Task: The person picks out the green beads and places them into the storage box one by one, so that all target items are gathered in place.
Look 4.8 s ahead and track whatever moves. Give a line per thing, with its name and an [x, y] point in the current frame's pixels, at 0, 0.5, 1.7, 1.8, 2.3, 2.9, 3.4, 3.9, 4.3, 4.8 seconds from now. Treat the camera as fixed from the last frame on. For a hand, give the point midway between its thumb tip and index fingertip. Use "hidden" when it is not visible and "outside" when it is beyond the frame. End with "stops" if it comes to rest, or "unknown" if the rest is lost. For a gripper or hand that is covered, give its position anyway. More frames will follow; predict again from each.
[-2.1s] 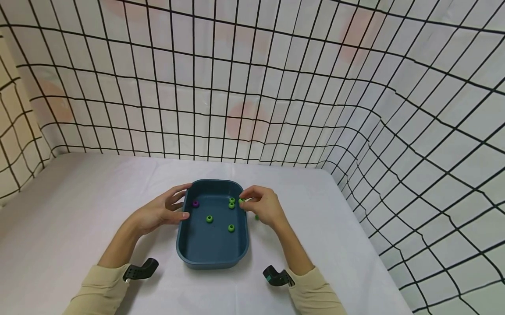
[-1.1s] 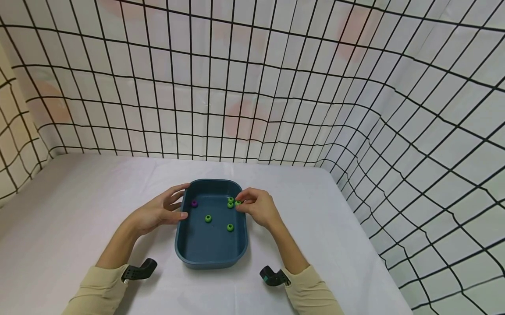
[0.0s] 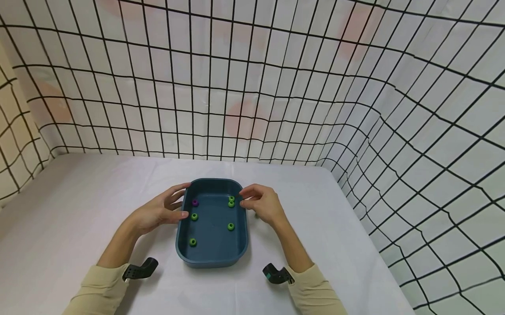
green bead: [256, 216] [256, 216] [257, 215] [257, 215] [257, 214] [254, 200] [246, 194] [239, 198] stops
right hand: [244, 199] [260, 201] [260, 215] [260, 214] [260, 214] [259, 199] [249, 194] [243, 199] stops

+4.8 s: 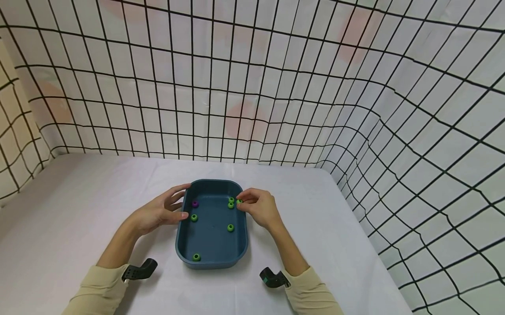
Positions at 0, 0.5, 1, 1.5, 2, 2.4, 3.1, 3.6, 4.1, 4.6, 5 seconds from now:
green bead: [238, 201] [207, 202] stops
orange bead: [255, 210] [255, 210] [255, 210] [255, 210] [255, 210] [255, 210] [255, 210] [256, 209] [255, 210] [254, 203] [250, 198]
right hand: [241, 202] [241, 202] [241, 201] [245, 197] [256, 193] [262, 196] [260, 208] [258, 210] [258, 211] [256, 204] [253, 199]

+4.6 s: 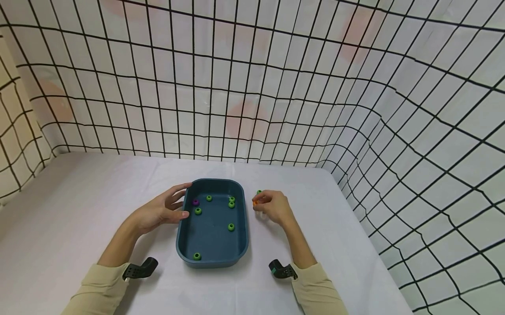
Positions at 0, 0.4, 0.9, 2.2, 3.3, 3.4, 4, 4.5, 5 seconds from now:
orange bead: [255, 202] [251, 198] [242, 199] [237, 203] [227, 217] stops
right hand: [257, 204] [253, 198] [244, 199] [239, 204] [239, 203] [239, 203] [253, 192] [263, 189] [268, 192]

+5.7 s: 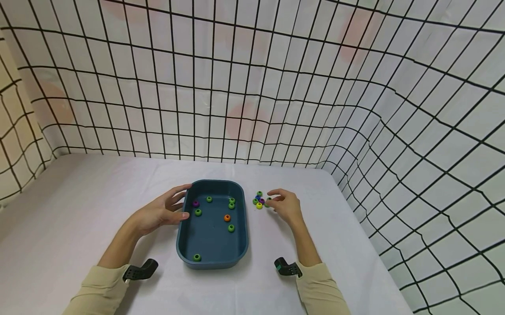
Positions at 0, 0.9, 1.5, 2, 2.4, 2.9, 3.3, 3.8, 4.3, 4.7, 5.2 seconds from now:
green bead: [267, 205] [267, 203] [267, 205] [267, 206] [267, 205] [267, 201] [264, 199] [259, 197] [250, 195] [243, 197] [238, 201]
right hand: [270, 198] [269, 204] [270, 206] [270, 207] [270, 206] [269, 202] [267, 200] [261, 197] [252, 196] [246, 198] [240, 202]

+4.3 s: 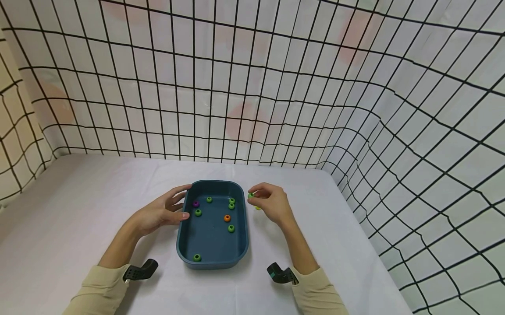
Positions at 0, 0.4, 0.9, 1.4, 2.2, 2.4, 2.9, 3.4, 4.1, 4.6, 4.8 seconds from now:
green bead: [250, 195] [243, 198] [238, 202] [237, 203] [238, 205] [238, 205] [235, 223] stops
right hand: [252, 196] [246, 198] [240, 203] [240, 205] [239, 206] [239, 206] [239, 206] [239, 207] [246, 198] [259, 192] [261, 192]

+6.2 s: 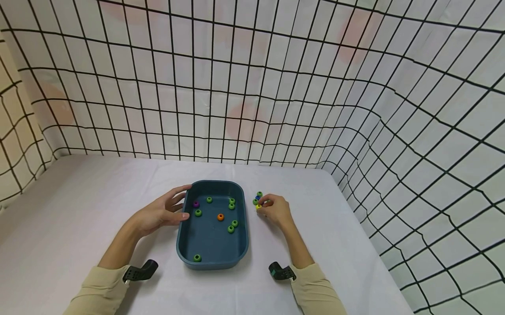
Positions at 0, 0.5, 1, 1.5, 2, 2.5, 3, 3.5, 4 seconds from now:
yellow bead: [258, 207] [259, 208] [259, 208] [257, 203] [253, 197] [246, 197] [240, 199] [238, 202] [238, 203]
right hand: [262, 206] [263, 209] [263, 209] [261, 204] [256, 198] [249, 199] [244, 201] [241, 204] [241, 204]

